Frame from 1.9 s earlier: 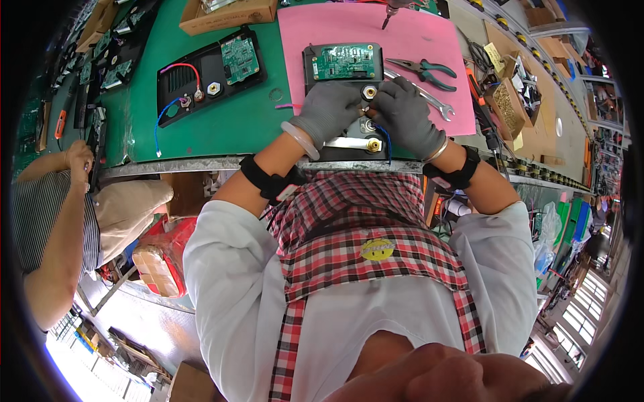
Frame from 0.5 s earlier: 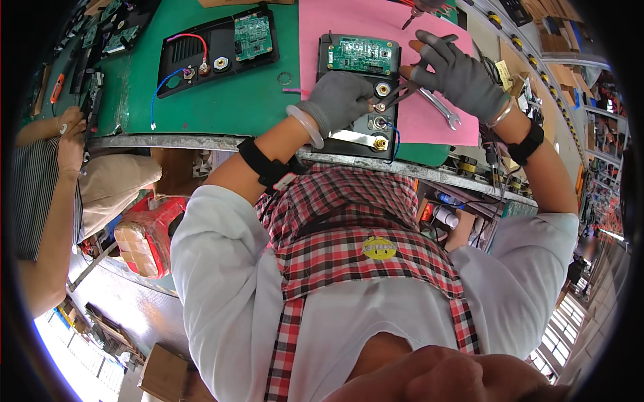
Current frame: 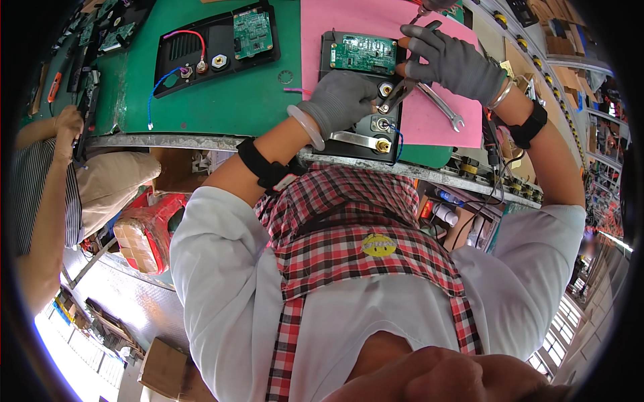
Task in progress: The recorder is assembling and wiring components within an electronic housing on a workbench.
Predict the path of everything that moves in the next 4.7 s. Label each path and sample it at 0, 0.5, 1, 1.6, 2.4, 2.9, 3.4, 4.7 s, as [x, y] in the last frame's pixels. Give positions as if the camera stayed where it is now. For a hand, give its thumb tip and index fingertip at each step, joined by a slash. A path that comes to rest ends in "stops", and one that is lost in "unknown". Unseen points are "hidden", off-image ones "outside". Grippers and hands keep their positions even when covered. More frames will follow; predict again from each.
green-handled needle-nose pliers: [406, 86] [405, 92] [410, 98] [419, 103] [437, 75] hidden hidden hidden
left hand: [375, 107]/[370, 100] [373, 108]/[367, 101] [377, 106]/[367, 100] [386, 104]/[376, 97] outside outside unknown
right hand: [425, 61]/[407, 63] [423, 74]/[404, 71] [431, 87]/[414, 71] [440, 98]/[434, 85] [409, 49]/[403, 47] outside outside [402, 86]/[403, 78]

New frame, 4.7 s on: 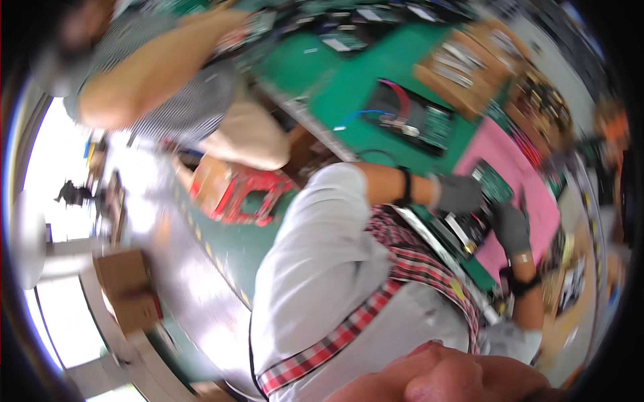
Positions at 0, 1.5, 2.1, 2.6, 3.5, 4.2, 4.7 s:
grey and green power screwdriver: hidden [581, 202] [565, 203] [562, 208] [539, 170] [572, 149] [572, 149]
left hand: [461, 205]/[464, 202] [458, 199]/[473, 198] [457, 199]/[473, 198] [457, 200]/[473, 199] [458, 201]/[473, 198] [428, 195]/[437, 182] [436, 189]/[428, 183]
right hand: [491, 215]/[495, 210] [544, 201]/[557, 169] [525, 206]/[544, 178] [520, 204]/[538, 177] [510, 183]/[516, 165] [541, 284]/[541, 282] [538, 281]/[543, 277]

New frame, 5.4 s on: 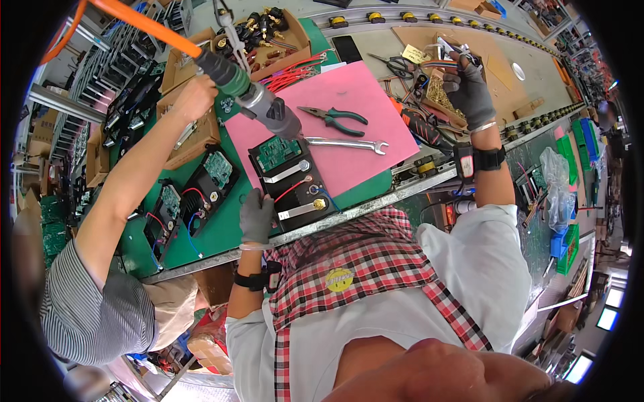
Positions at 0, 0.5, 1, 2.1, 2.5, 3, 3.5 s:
multicolored ribbon cable: [439, 65] [398, 99] [358, 148] [297, 140] [299, 141] [288, 194] [301, 183]
left hand: [267, 200]/[263, 204] [268, 200]/[264, 201] [275, 197]/[270, 199] [279, 194]/[274, 194] [278, 193]/[273, 192] [275, 191]/[270, 191] [312, 225]/[291, 196]
right hand: [457, 52]/[447, 52] [440, 82]/[419, 77] [356, 121]/[343, 113] [299, 149]/[281, 132] [302, 146]/[283, 124] [304, 204]/[300, 189] [335, 193]/[328, 184]

